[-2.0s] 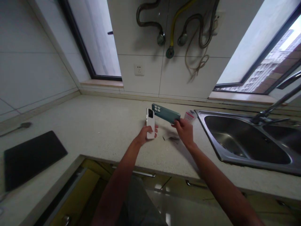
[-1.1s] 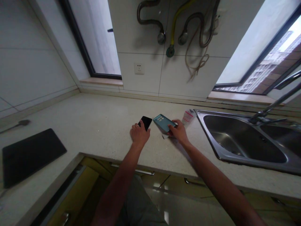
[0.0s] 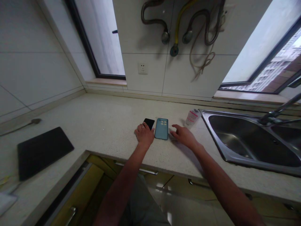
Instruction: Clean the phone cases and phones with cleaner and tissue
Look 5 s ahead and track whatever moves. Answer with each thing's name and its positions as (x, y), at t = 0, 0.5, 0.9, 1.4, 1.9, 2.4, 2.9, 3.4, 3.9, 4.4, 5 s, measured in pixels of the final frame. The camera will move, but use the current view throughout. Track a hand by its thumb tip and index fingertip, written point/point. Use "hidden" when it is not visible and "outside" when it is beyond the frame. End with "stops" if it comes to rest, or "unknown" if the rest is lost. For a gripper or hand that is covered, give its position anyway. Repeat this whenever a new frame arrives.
clear cleaner bottle with pink label: (192, 118) (192, 118) (192, 118) (192, 118) (193, 118) (183, 121) (181, 123) (192, 118) (200, 116) (198, 116) (196, 118)
grey cleaning tissue: (173, 136) (173, 135) (186, 135) (187, 136) (187, 136) (187, 136) (187, 136) (187, 136) (188, 139) (180, 132) (173, 140)
left hand: (152, 129)/(144, 123) (160, 130)/(157, 121) (164, 137)/(164, 135) (163, 133)/(160, 138) (169, 129)/(168, 130) (177, 124)/(170, 120) (166, 120)/(167, 120) (170, 123)/(172, 124) (188, 136)/(185, 136) (181, 132)/(179, 127) (180, 136)/(177, 130)
right hand: (171, 132)/(171, 127) (176, 136)/(177, 139) (188, 134)/(191, 138) (199, 120)/(204, 118) (188, 119)/(189, 119) (186, 122)/(184, 120) (183, 124)/(182, 122) (198, 117)/(194, 116) (207, 115)/(201, 115) (205, 116)/(200, 115) (202, 116)/(197, 115)

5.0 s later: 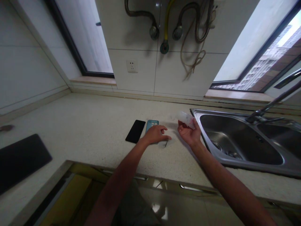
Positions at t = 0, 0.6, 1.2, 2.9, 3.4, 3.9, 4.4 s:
clear cleaner bottle with pink label: (186, 120) (186, 120) (188, 119) (186, 126) (188, 123) (194, 122) (183, 128)
grey cleaning tissue: (164, 143) (170, 141) (164, 135) (162, 132) stops
left hand: (171, 139)/(168, 132) (173, 144)/(172, 144) (168, 125)/(162, 129) (160, 125)/(161, 125) (159, 127)/(161, 124) (159, 127)/(162, 124) (161, 128)/(165, 125)
right hand: (193, 118)/(188, 117) (192, 119)/(187, 118) (195, 118)/(189, 117) (181, 129)/(181, 122) (197, 117)/(192, 118) (195, 120)/(193, 121) (177, 127)/(180, 123)

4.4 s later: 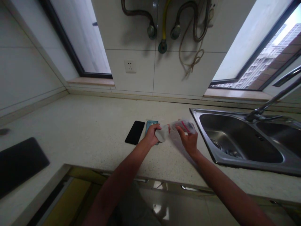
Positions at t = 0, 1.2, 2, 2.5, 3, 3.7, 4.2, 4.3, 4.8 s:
teal phone case: (151, 130) (151, 130) (151, 130) (153, 133) (157, 134) (158, 137) (165, 143) (164, 144) (157, 131)
clear cleaner bottle with pink label: (183, 128) (196, 123) stops
grey cleaning tissue: (162, 133) (158, 129) (165, 141) (170, 133) (170, 134) (177, 128) (167, 127) (166, 127) (158, 144)
left hand: (161, 129)/(165, 126) (157, 124)/(157, 122) (168, 134)/(163, 132) (152, 127)/(151, 125) (155, 125)/(152, 127) (152, 118)/(164, 125) (159, 121)/(170, 124) (159, 121)/(171, 124) (146, 118)/(159, 120)
right hand: (177, 127)/(180, 124) (191, 121)/(198, 118) (166, 137)/(163, 132) (175, 128)/(172, 127) (174, 128)/(172, 128) (182, 123)/(181, 124) (162, 136)/(158, 127) (162, 137)/(157, 127) (158, 152)/(151, 148)

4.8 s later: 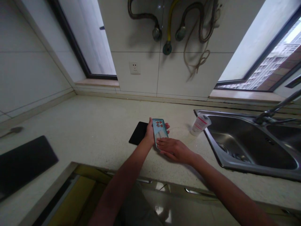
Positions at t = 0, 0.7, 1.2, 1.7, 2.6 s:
teal phone case: (160, 132) (165, 141) (167, 145) (167, 143) (160, 135)
left hand: (150, 119)/(163, 121) (160, 122)/(170, 126) (164, 124)/(174, 130) (164, 123)/(173, 129) (154, 118)/(163, 123)
right hand: (162, 153)/(155, 149) (164, 140)/(165, 127) (172, 136)/(164, 126) (168, 136)/(163, 131) (170, 140)/(164, 139)

